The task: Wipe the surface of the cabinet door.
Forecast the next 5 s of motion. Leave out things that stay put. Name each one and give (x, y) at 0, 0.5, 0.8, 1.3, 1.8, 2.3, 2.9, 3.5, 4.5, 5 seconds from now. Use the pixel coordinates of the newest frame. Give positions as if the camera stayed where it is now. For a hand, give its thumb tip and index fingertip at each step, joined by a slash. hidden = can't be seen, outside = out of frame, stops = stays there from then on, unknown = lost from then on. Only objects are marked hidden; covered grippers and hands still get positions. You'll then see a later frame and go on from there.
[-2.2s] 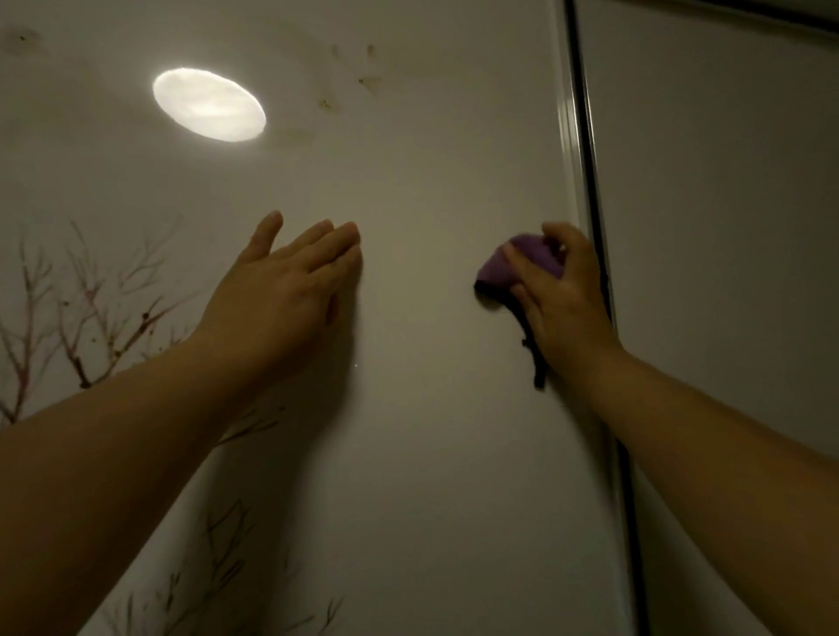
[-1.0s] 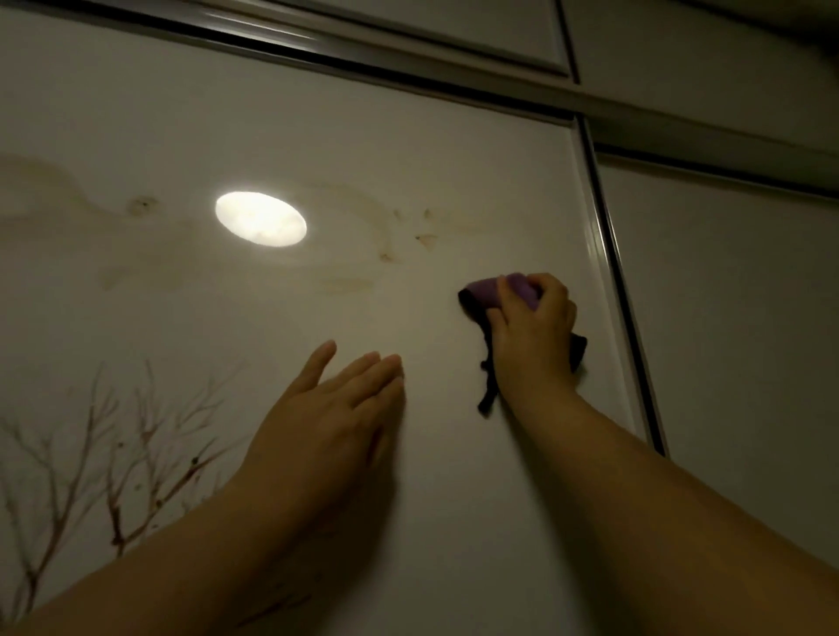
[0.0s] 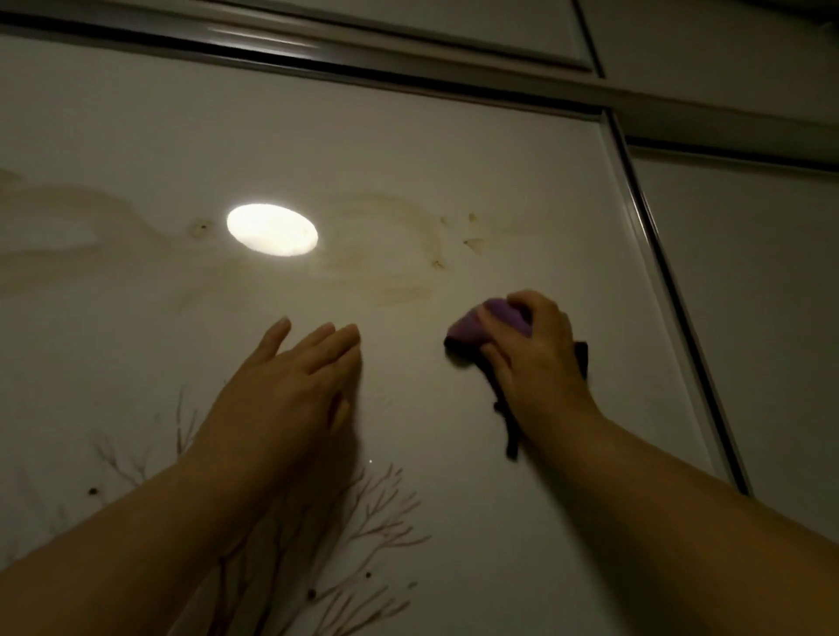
purple rag with black trim: (493, 330) (489, 328) (439, 269) (507, 188) (560, 215) (423, 224) (313, 220) (220, 245) (300, 213) (315, 263)
left hand: (342, 390)/(349, 355) (334, 392)/(347, 358) (338, 389)/(348, 363) (337, 357)/(343, 353) (347, 348)/(349, 346) (358, 347)/(357, 323) (231, 385)/(246, 336) (70, 372)/(102, 332) stops
right hand: (483, 318)/(493, 307) (477, 318)/(482, 302) (431, 271)/(443, 242) (501, 174)/(522, 169) (553, 204)/(574, 203) (419, 216)/(429, 199) (304, 222)/(310, 204) (208, 248)/(216, 207) (290, 209)/(302, 186) (299, 268)/(318, 233)

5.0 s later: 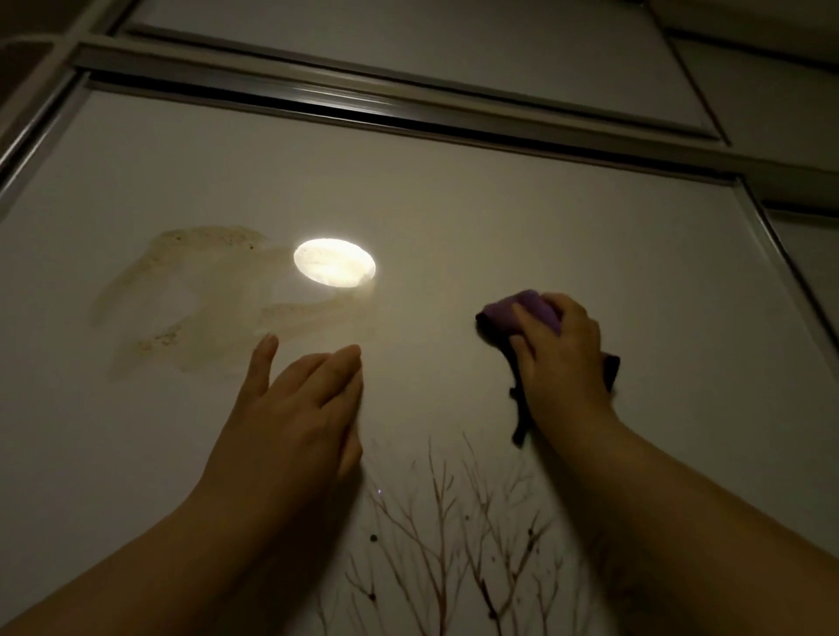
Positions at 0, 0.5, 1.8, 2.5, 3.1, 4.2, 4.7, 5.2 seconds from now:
purple rag with black trim: (522, 321) (573, 348) (443, 248) (286, 229) (260, 214) (213, 241) (197, 259) (115, 371)
left hand: (349, 425)/(348, 381) (374, 432)/(374, 396) (311, 414)/(318, 376) (38, 359)/(57, 311) (33, 361)/(46, 291) (4, 357)/(22, 293) outside (5, 390)/outside
right hand: (508, 325)/(522, 293) (565, 345)/(579, 318) (440, 237)/(455, 210) (279, 223)/(308, 174) (254, 210)/(289, 183) (197, 239)/(233, 196) (172, 262)/(201, 218) (91, 372)/(109, 319)

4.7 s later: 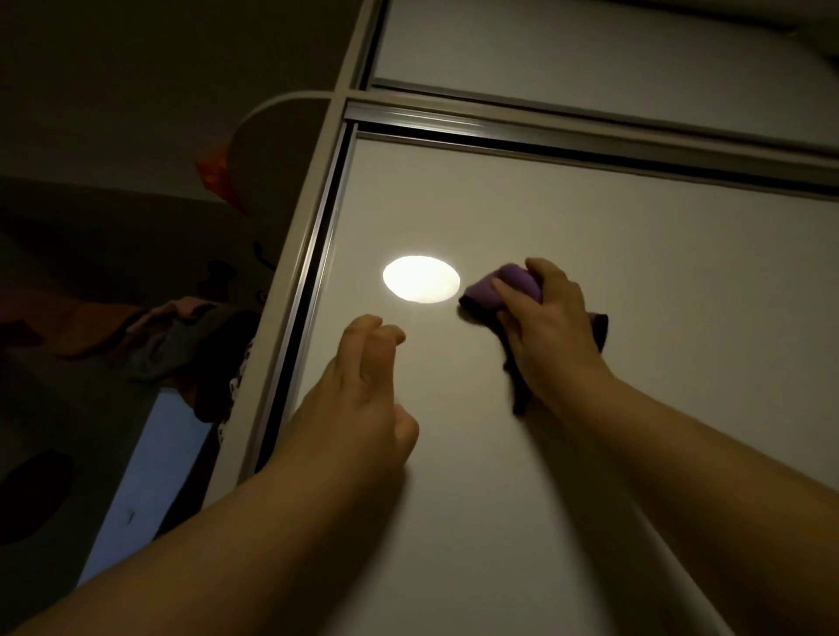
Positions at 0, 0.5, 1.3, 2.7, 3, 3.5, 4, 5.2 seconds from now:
purple rag with black trim: (506, 295) (478, 399) (577, 318) (473, 572) (506, 347) (457, 276) (373, 299) (709, 504)
left hand: (412, 403)/(412, 326) (402, 414)/(381, 319) (426, 409)/(401, 323) (390, 480)/(407, 398) (358, 535)/(369, 430) (367, 607)/(371, 470) (351, 473)/(354, 385) unknown
right hand: (488, 298)/(508, 257) (461, 400)/(463, 351) (564, 330)/(557, 309) (500, 600)/(454, 531) (475, 371)/(488, 322) (451, 266)/(458, 244) (357, 287)/(369, 272) (697, 520)/(687, 493)

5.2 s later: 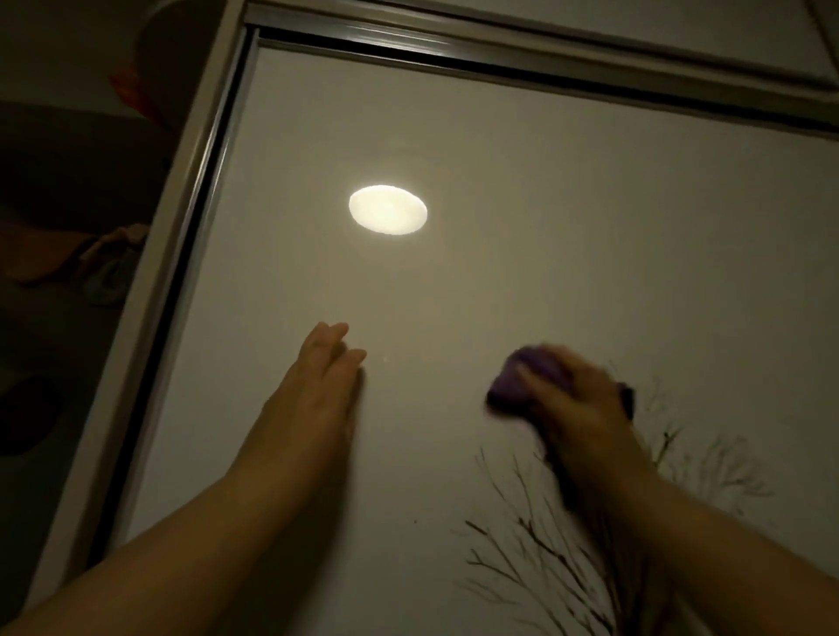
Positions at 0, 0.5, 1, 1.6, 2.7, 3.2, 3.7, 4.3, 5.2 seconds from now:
purple rag with black trim: (531, 382) (505, 432) (520, 379) (580, 347) (788, 295) (825, 334) outside outside outside
right hand: (518, 393)/(519, 375) (487, 451)/(481, 417) (506, 367)/(506, 350) (575, 358)/(574, 320) (791, 290)/(798, 270) (822, 329)/(836, 305) (838, 388)/(823, 358) (832, 412)/(838, 372) outside

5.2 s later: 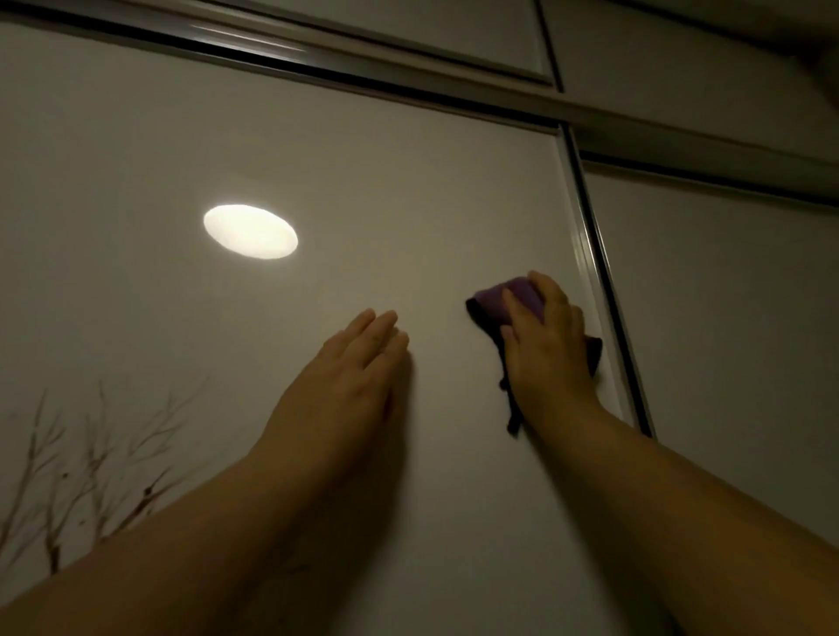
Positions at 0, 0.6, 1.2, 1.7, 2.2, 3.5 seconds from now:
purple rag with black trim: (510, 308) (536, 319) (605, 310) (596, 314) (588, 317) (752, 417)
left hand: (382, 386)/(395, 340) (392, 390)/(414, 333) (488, 378)/(506, 314) unknown
right hand: (505, 319)/(510, 281) (523, 318)/(526, 273) (600, 319)/(604, 276) unknown

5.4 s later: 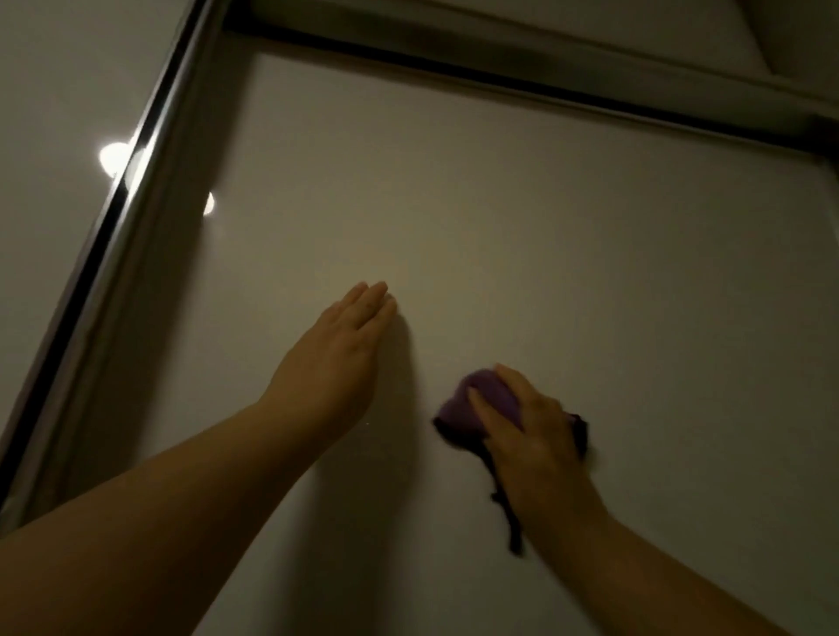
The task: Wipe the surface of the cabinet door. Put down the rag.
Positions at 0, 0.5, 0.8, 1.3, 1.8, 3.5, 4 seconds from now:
purple rag with black trim: (481, 408) (491, 233) (383, 284) (391, 387) (591, 321) hidden hidden
left hand: (361, 336)/(392, 275) (308, 303)/(339, 248) unknown
right hand: (470, 407)/(472, 367) (489, 218)/(499, 209) (392, 309)/(380, 265) (366, 409)/(370, 360) (607, 352)/(596, 276) unknown

